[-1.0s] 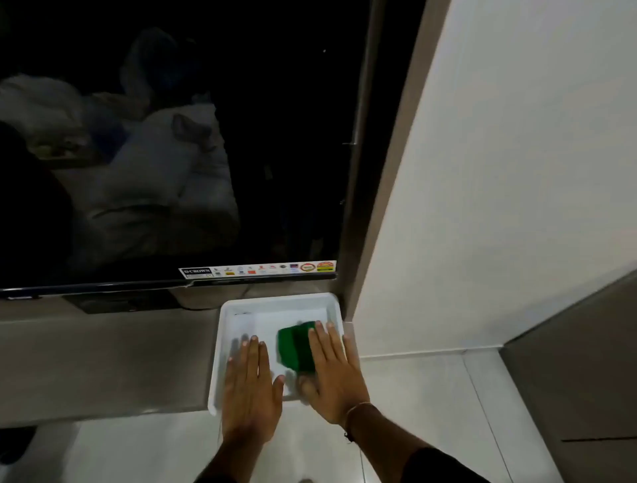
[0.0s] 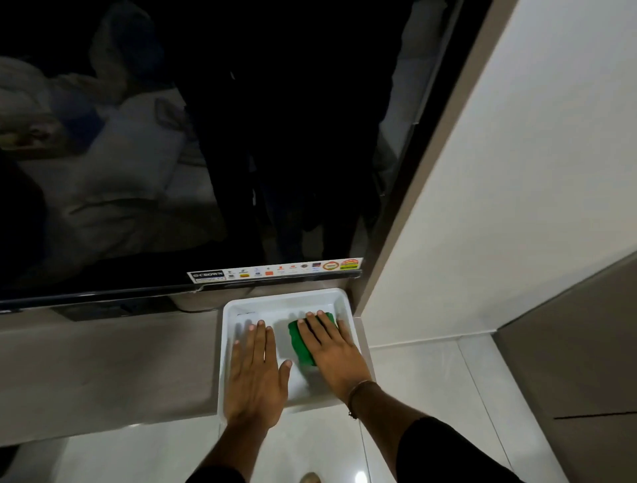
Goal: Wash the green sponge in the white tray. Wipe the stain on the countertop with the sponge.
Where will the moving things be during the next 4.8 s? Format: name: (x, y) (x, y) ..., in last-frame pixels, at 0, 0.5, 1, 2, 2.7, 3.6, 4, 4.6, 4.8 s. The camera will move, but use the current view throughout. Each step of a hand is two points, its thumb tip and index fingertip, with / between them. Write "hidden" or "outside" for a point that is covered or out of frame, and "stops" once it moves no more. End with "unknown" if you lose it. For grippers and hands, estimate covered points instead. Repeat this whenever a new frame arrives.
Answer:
green sponge: (311, 339) (504, 358) outside outside outside outside outside outside outside
left hand: (289, 358)/(266, 328) (508, 383)/(460, 338) outside outside outside outside stops
right hand: (312, 359)/(303, 319) (516, 388)/(519, 339) outside outside outside outside outside outside outside

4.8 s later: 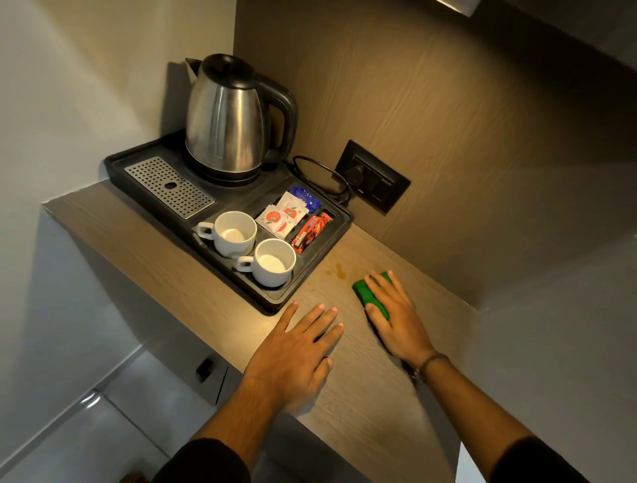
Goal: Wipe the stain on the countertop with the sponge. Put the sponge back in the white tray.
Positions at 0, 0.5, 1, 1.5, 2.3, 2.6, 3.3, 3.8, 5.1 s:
green sponge: (375, 295) (364, 294) (369, 289) (400, 307) (401, 373) (394, 398) (379, 421) outside hidden
left hand: (332, 357)/(341, 321) (333, 357)/(340, 320) (332, 357)/(341, 321) (333, 357)/(341, 321) (332, 359)/(341, 320) (336, 374)/(347, 334) (329, 361)/(336, 324) outside/(179, 477) unknown
right hand: (368, 303)/(368, 278) (363, 302)/(358, 276) (368, 297)/(360, 273) (395, 307)/(390, 284) (398, 377)/(398, 346) (381, 403)/(387, 367) (356, 452)/(370, 388) outside/(292, 477) unknown

